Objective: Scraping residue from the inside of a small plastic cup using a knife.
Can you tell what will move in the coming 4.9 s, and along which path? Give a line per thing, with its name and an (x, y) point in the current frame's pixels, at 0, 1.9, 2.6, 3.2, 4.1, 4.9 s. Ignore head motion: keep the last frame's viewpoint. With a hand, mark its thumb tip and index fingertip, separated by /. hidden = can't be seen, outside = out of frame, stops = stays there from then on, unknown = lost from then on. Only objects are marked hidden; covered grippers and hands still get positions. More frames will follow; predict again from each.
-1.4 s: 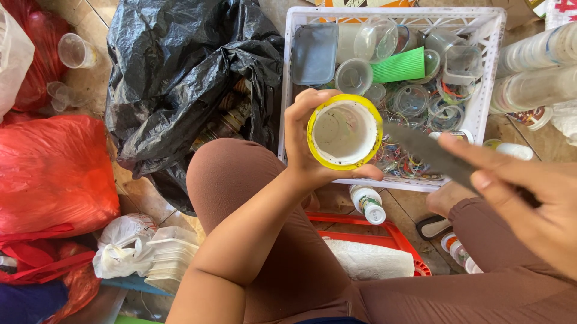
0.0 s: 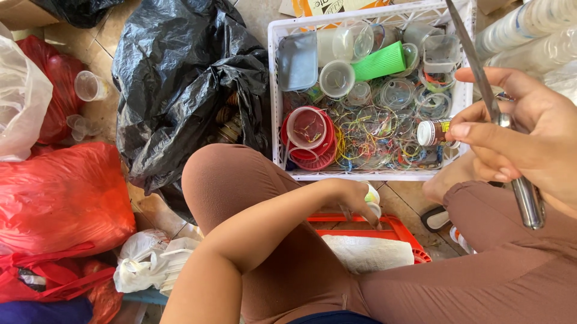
steel kitchen knife: (498, 117) hidden hidden outside (509, 87) (500, 94)
yellow-rimmed plastic cup with colourful label: hidden (234, 166) (217, 166) (379, 39) (416, 99) (400, 120)
left hand: (374, 227)/(367, 216) (231, 169)/(234, 173) (225, 186)/(227, 179) (351, 95)/(355, 81) (386, 138)/(394, 126) (400, 143)/(393, 76)

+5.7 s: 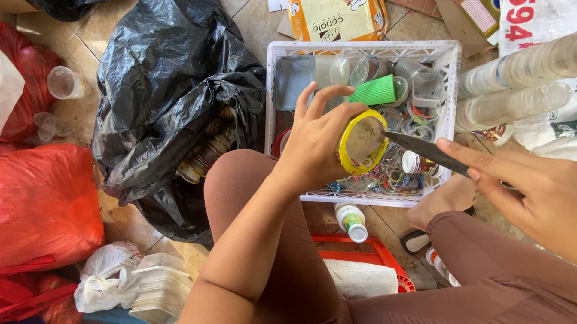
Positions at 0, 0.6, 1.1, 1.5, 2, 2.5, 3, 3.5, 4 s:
steel kitchen knife: (451, 164) (452, 172) (458, 173) (460, 175) (458, 175) (455, 177) (449, 180) (447, 179) (445, 178)
yellow-rimmed plastic cup with colourful label: (362, 142) (363, 146) (367, 145) (367, 142) (365, 139) (362, 136) (361, 133) (359, 130) (354, 125)
left hand: (362, 150)/(366, 112) (364, 153)/(371, 117) (370, 156)/(375, 114) (373, 156)/(374, 111) (371, 150)/(367, 107) (371, 142)/(361, 104) (374, 135)/(359, 101) (370, 129)/(353, 99) (365, 123)/(343, 96)
right hand: (478, 176)/(447, 143) (484, 185)/(448, 156) (483, 185)/(452, 154) (483, 187)/(454, 157) (480, 186)/(452, 155) (479, 189)/(449, 155) (471, 195)/(440, 159) (470, 195)/(438, 158) (467, 195)/(435, 158)

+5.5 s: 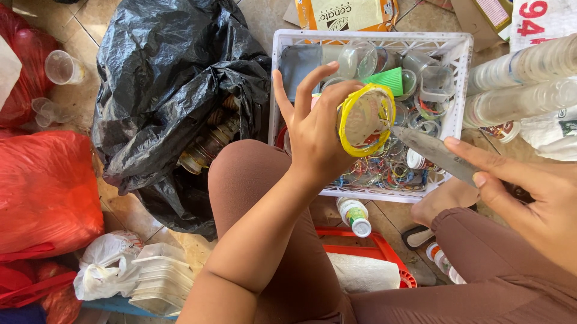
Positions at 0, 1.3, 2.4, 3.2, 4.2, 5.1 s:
steel kitchen knife: (463, 168) (455, 169) (453, 175) (447, 180) (424, 173) (463, 163)
yellow-rimmed plastic cup with colourful label: (364, 120) (365, 126) (360, 125) (363, 121) (352, 116) (372, 122)
left hand: (379, 114)/(360, 90) (380, 115)/(355, 94) (373, 110)/(347, 97) (378, 111)/(347, 92) (358, 103)/(340, 93) (387, 106)/(360, 109)
right hand: (483, 183)/(456, 144) (480, 180)/(451, 145) (474, 189)/(446, 151) (464, 194)/(437, 155) (435, 184)/(401, 148) (478, 171)/(447, 138)

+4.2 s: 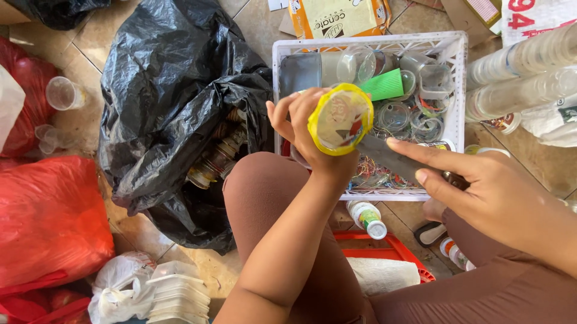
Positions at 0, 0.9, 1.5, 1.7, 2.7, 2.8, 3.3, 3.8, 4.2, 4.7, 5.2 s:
steel kitchen knife: (417, 170) (454, 157) (447, 159) (446, 159) (445, 162) (444, 161) (437, 165) (428, 165) (465, 147) (467, 151) (456, 145)
yellow-rimmed plastic cup with colourful label: (341, 120) (360, 124) (350, 124) (348, 121) (357, 122) (353, 119) (354, 118) (345, 119) (367, 113) (366, 121) (366, 116)
left hand: (346, 107)/(326, 99) (375, 108)/(347, 112) (367, 114)/(350, 96) (364, 113)/(348, 95) (372, 111)/(345, 95) (371, 109)/(343, 93) (369, 104)/(341, 92) (355, 106)/(329, 101) (386, 115)/(356, 88) (382, 117)/(362, 96) (378, 106)/(363, 92)
right hand: (428, 180)/(392, 147) (469, 164)/(436, 134) (468, 166)/(431, 138) (466, 165)/(431, 136) (460, 171)/(426, 137) (461, 171)/(428, 137) (457, 175)/(424, 143) (449, 177)/(413, 147) (486, 161)/(452, 130) (491, 159)/(451, 131) (475, 151)/(440, 126)

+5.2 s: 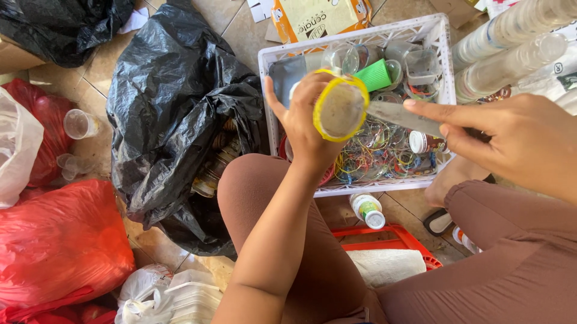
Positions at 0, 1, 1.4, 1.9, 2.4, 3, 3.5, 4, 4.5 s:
steel kitchen knife: (435, 126) (422, 136) (416, 137) (419, 138) (431, 142) (473, 101) (471, 95) (469, 104) (484, 97)
yellow-rimmed plastic cup with colourful label: (340, 109) (331, 105) (329, 104) (328, 104) (333, 102) (348, 107) (400, 147) (405, 158) (399, 153)
left hand: (352, 98)/(331, 86) (346, 97)/(314, 86) (350, 98)/(312, 87) (350, 99)/(310, 85) (351, 98)/(315, 83) (369, 109)/(335, 82) (411, 176)/(398, 113) (409, 187)/(405, 124) (404, 182)/(398, 121)
right hand: (455, 130)/(416, 109) (441, 141)/(408, 120) (436, 147)/(402, 122) (438, 146)/(404, 122) (436, 146)/(402, 118) (471, 84)/(445, 41) (475, 89)/(457, 54) (458, 121)/(448, 67) (489, 130)/(497, 17)

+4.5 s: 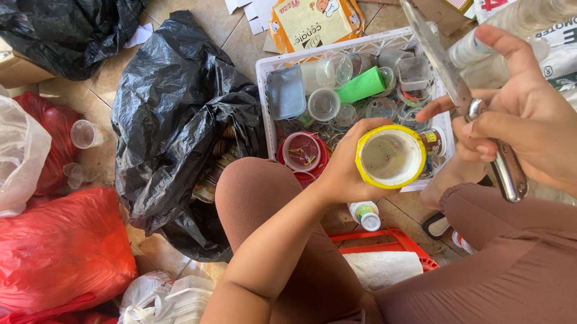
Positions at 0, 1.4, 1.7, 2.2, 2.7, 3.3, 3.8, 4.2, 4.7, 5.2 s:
steel kitchen knife: (466, 103) (438, 175) (431, 185) (428, 198) (411, 201) (404, 192) (426, 187) (423, 187) (412, 187) (430, 183)
yellow-rimmed plastic cup with colourful label: (390, 157) (405, 185) (404, 198) (404, 202) (378, 195) (365, 191) (392, 199) (390, 196) (372, 179) (398, 188)
left hand: (396, 185)/(388, 126) (416, 220)/(407, 163) (409, 229)/(415, 178) (404, 232)/(421, 182) (373, 205)/(391, 169) (340, 188)/(368, 162) (390, 204)/(411, 176) (388, 200)/(405, 174) (365, 187)/(377, 157) (405, 209)/(404, 166)
right hand: (472, 133)/(473, 29) (448, 168)/(435, 177) (438, 174)/(427, 186) (431, 180)/(422, 193) (414, 184)/(408, 205) (410, 189)/(402, 212) (436, 186)/(415, 203) (433, 185)/(415, 206) (422, 186)/(406, 210) (440, 183)/(418, 201)

